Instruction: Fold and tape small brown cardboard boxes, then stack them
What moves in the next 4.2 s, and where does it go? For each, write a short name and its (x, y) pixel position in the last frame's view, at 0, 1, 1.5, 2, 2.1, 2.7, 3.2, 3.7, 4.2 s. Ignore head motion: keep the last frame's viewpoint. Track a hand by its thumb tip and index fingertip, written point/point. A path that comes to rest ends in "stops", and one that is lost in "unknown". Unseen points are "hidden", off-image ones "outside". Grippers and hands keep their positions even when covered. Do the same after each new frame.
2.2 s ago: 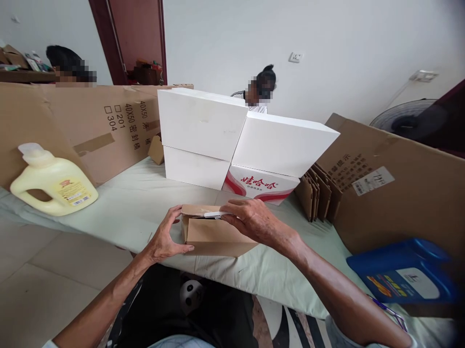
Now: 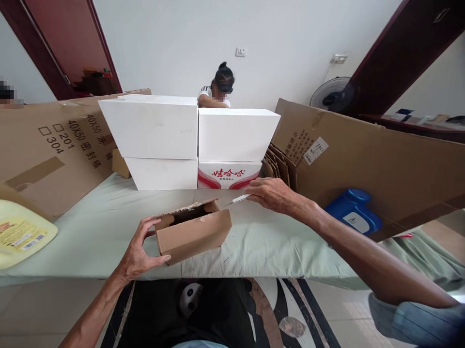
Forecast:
small brown cardboard box: (193, 233) (192, 231) (184, 226) (188, 224) (186, 222) (194, 216) (192, 213) (192, 213) (186, 239)
white utility knife: (240, 198) (250, 227) stops
left hand: (167, 250)/(161, 221) (158, 250)/(176, 218) (150, 240)/(162, 220) (153, 234)/(172, 216) (155, 229)/(163, 218) (160, 212)/(148, 210) (161, 201)/(156, 192) (157, 206)/(152, 199) (169, 196)/(161, 207)
right hand: (248, 195)/(246, 196) (216, 224)/(218, 216) (207, 232)/(213, 237) (207, 232)/(211, 231) (208, 229)/(212, 227) (217, 207)/(218, 190) (221, 207)/(216, 200) (221, 221)/(215, 219) (217, 240)/(212, 242)

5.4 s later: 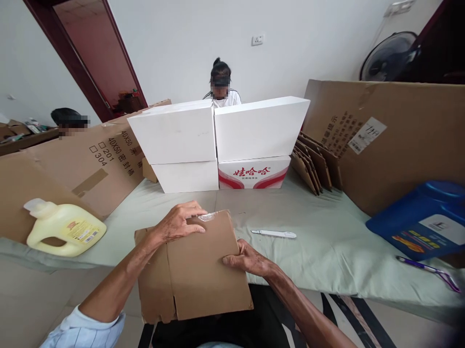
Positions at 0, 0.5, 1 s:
small brown cardboard box: (195, 269) (191, 275) (189, 282)
strip of clear tape: (208, 217) (205, 220) (197, 199)
left hand: (203, 224)/(207, 217) (199, 211)/(196, 220) (183, 184)/(181, 192)
right hand: (226, 262)/(218, 263) (221, 268)/(215, 271) (214, 271)/(216, 282)

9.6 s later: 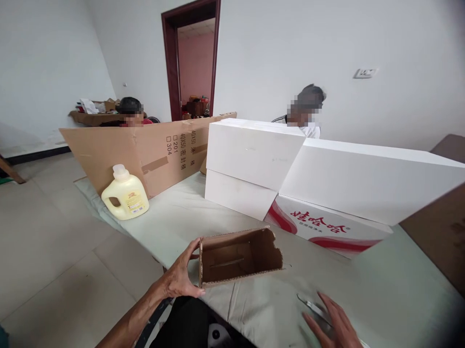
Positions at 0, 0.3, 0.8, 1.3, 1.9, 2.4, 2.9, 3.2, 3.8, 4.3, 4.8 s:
white utility knife: (315, 309) (315, 309) (315, 309) hidden hidden (318, 311) (250, 268) (234, 252) (266, 255) (347, 290) hidden
small brown cardboard box: (238, 256) (240, 277) (245, 287) (261, 269) (256, 270) (249, 268) (239, 268) (232, 267) (243, 267) (252, 273) (264, 275)
left hand: (202, 291)/(200, 235) (204, 255)/(210, 243) (210, 245)/(211, 259) (212, 257)/(211, 235) (211, 256)/(212, 233) (213, 259)/(213, 237) (214, 261)/(211, 251) (215, 262)/(208, 251) (213, 261)/(209, 247) (210, 260)/(211, 238) (208, 244)/(211, 232)

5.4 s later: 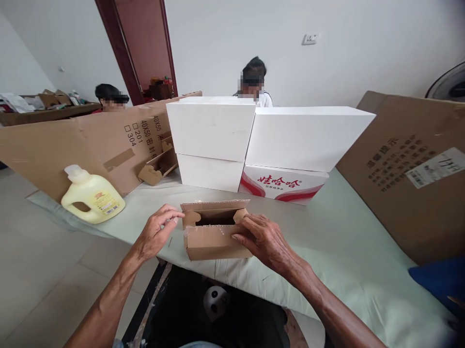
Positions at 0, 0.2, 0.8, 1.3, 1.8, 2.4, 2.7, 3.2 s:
small brown cardboard box: (216, 230) (216, 230) (217, 231) (217, 231) (213, 232) (212, 232) (209, 234) (204, 238)
strip of clear tape: (212, 228) (212, 228) (209, 229) (216, 226) (233, 202) (168, 154) hidden hidden
left hand: (179, 216)/(186, 219) (188, 232)/(185, 233) (193, 228)/(188, 240) (210, 217)/(205, 227) (234, 193)/(228, 203) (174, 137)/(169, 148) (184, 164)/(175, 169) (190, 204)/(189, 200)
right hand: (234, 230)/(241, 235) (232, 228)/(236, 229) (233, 229)/(239, 232) (230, 228)/(238, 232) (226, 234)/(230, 225) (231, 237)/(226, 211) (229, 250)/(223, 227) (226, 261)/(218, 243)

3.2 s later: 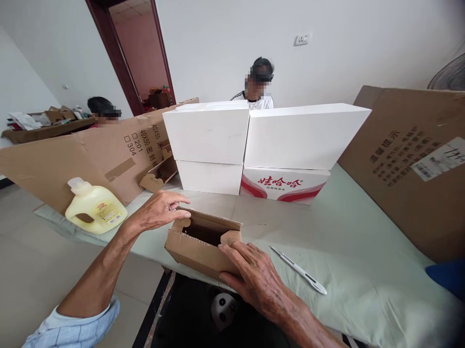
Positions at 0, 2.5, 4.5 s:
small brown cardboard box: (203, 245) (209, 248) (338, 176)
left hand: (189, 211)/(187, 207) (184, 232)/(169, 237) (191, 234)/(184, 239)
right hand: (227, 267)/(218, 249) (229, 236)/(230, 231) (335, 192)/(341, 192)

